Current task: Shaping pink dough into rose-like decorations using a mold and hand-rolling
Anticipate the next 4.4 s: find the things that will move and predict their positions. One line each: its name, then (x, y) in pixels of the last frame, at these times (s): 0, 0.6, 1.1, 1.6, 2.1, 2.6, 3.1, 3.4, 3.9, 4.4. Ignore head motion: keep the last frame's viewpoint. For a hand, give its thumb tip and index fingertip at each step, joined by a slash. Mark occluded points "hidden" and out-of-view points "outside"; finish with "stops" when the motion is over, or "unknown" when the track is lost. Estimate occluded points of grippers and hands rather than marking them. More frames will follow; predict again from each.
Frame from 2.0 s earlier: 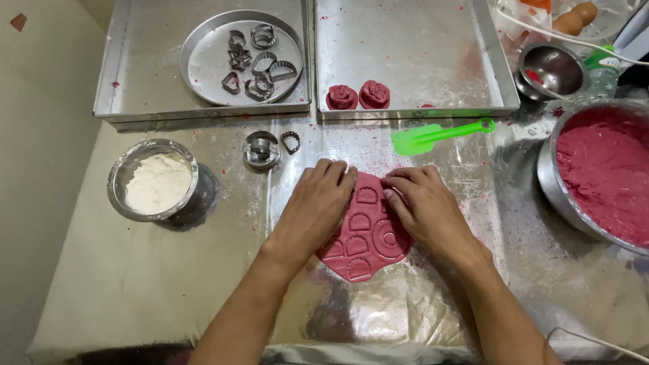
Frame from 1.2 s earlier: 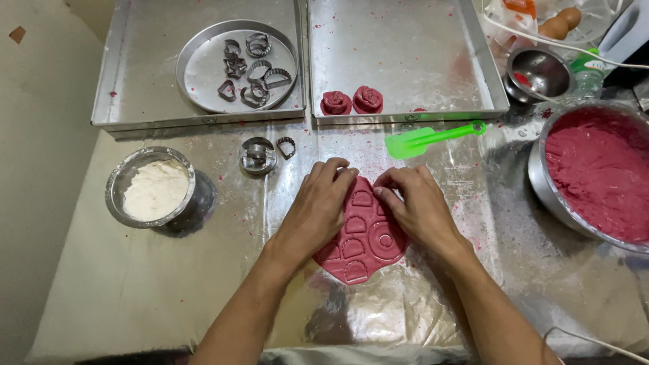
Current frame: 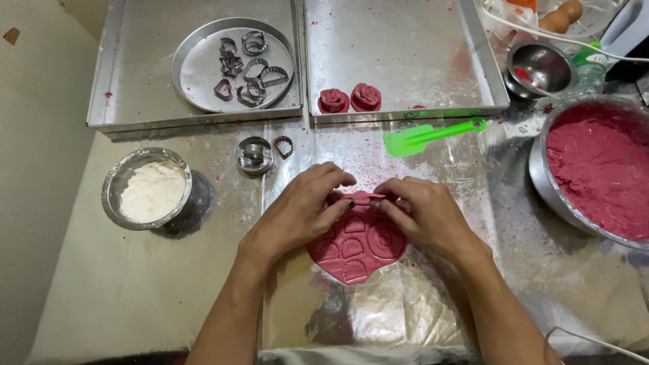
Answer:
pink dough: (357, 233) (361, 231) (361, 226) (361, 225) (375, 228) (375, 226) (387, 217) (386, 220) (395, 214) (433, 209)
left hand: (346, 203)/(353, 187) (355, 215)/(366, 208) (353, 226)/(355, 199) (319, 221)/(327, 219) (369, 221)/(376, 215) (360, 210)/(368, 199) (361, 235)/(371, 226) (375, 226)/(386, 213) (387, 220)/(388, 194) (384, 257)/(396, 210)
right hand: (381, 205)/(376, 195) (371, 216)/(357, 193) (374, 227)/(385, 226) (381, 220)/(381, 215) (364, 236)/(371, 204) (382, 225)/(378, 217) (390, 214)/(383, 204) (379, 252)/(374, 213) (396, 228)/(404, 226) (417, 216)/(424, 216)

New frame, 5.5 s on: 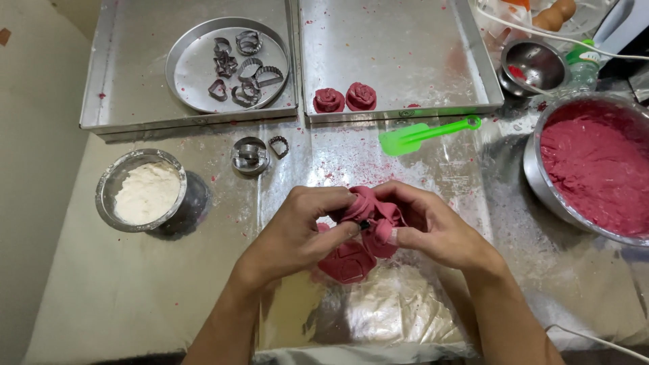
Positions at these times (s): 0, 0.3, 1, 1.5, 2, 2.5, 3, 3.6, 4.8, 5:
pink dough: (371, 213) (371, 209) (388, 197) (435, 214) (425, 212) (442, 206) (394, 243) (373, 247) (445, 184) (437, 172)
left hand: (372, 221)/(361, 227) (366, 215)/(366, 215) (376, 213)/(389, 202) (370, 261)/(385, 246) (362, 266)/(365, 252) (357, 261)/(372, 250) (352, 266)/(364, 253) (339, 249)/(350, 242) (323, 244)/(325, 247) (348, 246)/(324, 254)
right hand: (379, 235)/(358, 197) (376, 235)/(364, 195) (371, 214)/(373, 191) (444, 216)/(433, 203) (429, 211)/(421, 204) (454, 201)/(442, 196) (378, 265)/(375, 254) (362, 263)/(369, 259) (426, 178)/(434, 189) (422, 166)/(431, 176)

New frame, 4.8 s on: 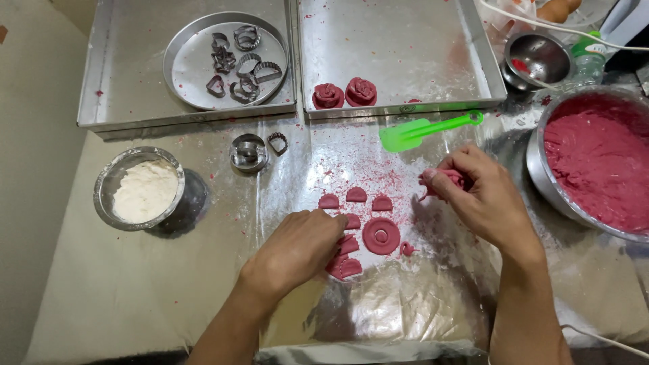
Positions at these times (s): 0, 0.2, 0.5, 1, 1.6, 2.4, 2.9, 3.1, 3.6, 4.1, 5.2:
pink dough: (446, 180) (439, 168) (401, 168) stops
small pink dough scrap: (407, 248) (407, 248) (407, 248) (407, 248) (407, 248) (383, 182) stops
left hand: (324, 242)/(325, 245) (349, 244)/(324, 251) (345, 234)/(334, 237) (376, 222)/(388, 210) (313, 271)/(312, 254) (313, 254)/(310, 256) (319, 253)/(315, 265) (318, 256)/(319, 269) (323, 253)/(306, 259) (311, 248)/(303, 251) (313, 248)/(303, 255)
right hand: (427, 174)/(436, 186) (423, 162)/(432, 172) (427, 168)/(425, 161) (393, 212)/(389, 210) (409, 234)/(428, 237) (421, 183)/(423, 164) (376, 220)/(374, 212) (363, 244)/(362, 229) (326, 274)/(340, 248) (321, 278)/(343, 253) (339, 265)/(344, 256)

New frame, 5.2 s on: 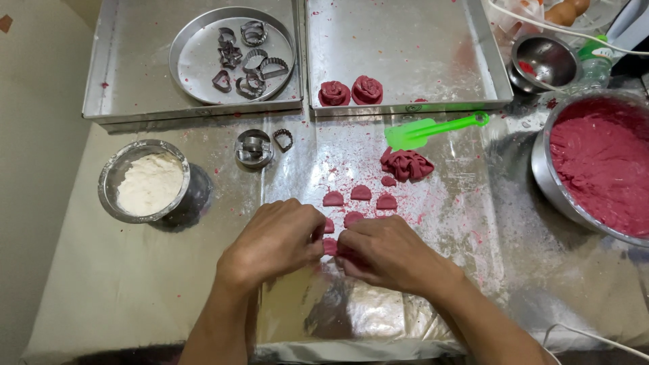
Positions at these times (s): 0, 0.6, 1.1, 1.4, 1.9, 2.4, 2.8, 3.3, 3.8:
left hand: (318, 245)/(308, 252) (336, 225)/(329, 229) (372, 192)/(376, 194) (368, 200)/(383, 197) (326, 232)/(328, 235) (322, 252)/(314, 260) (325, 254)/(315, 260) (331, 254)/(325, 252) (326, 262)/(335, 257)
right hand: (343, 263)/(348, 254) (366, 225)/(363, 216) (401, 196)/(394, 179) (385, 197)/(384, 190) (421, 164)/(421, 162) (361, 235)/(363, 230) stops

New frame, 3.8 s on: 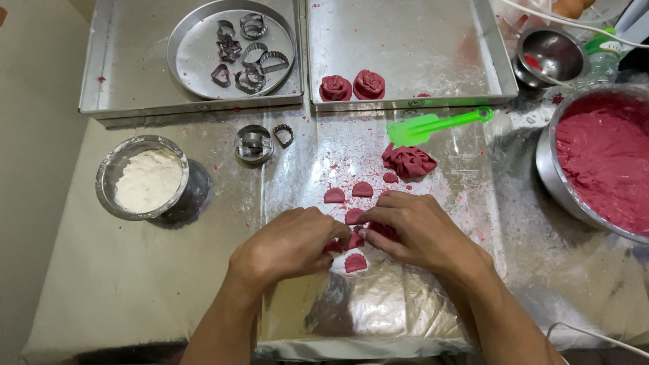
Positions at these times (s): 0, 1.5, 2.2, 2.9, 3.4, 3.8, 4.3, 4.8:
pink dough: (409, 161) (409, 161) (409, 161) (409, 161) (409, 161) (407, 161) (414, 153) (358, 201)
left hand: (327, 260)/(336, 255) (332, 248)/(345, 244) (339, 253)/(336, 259) (357, 206)/(362, 195) (358, 208)/(360, 195) (358, 208)/(358, 195) (357, 203)/(358, 193) (327, 155)/(373, 166)
right hand: (363, 234)/(361, 226) (367, 232)/(367, 224) (368, 228)/(366, 222) (404, 177)/(402, 172) (422, 164)/(426, 160) (404, 172)/(403, 139) (415, 160)/(411, 143) (360, 206)/(370, 161)

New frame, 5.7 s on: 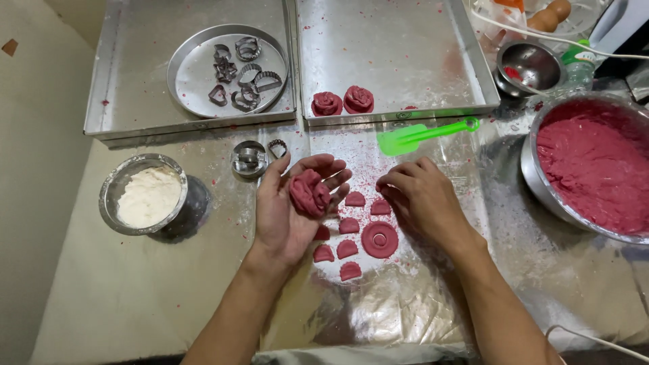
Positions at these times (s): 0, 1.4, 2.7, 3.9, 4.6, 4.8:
pink dough: (309, 193) (309, 202) hidden (320, 214) (314, 211) (327, 194)
left hand: (287, 156)/(326, 159) (317, 168)/(324, 158) (301, 241)/(285, 250) (327, 198)/(329, 176) (289, 169)/(330, 190) (315, 170)/(337, 167)
right hand: (382, 192)/(379, 184) (407, 175)/(407, 168) (406, 193)/(410, 195) (365, 212)/(374, 206) (361, 211)/(355, 212) (365, 203)/(360, 203)

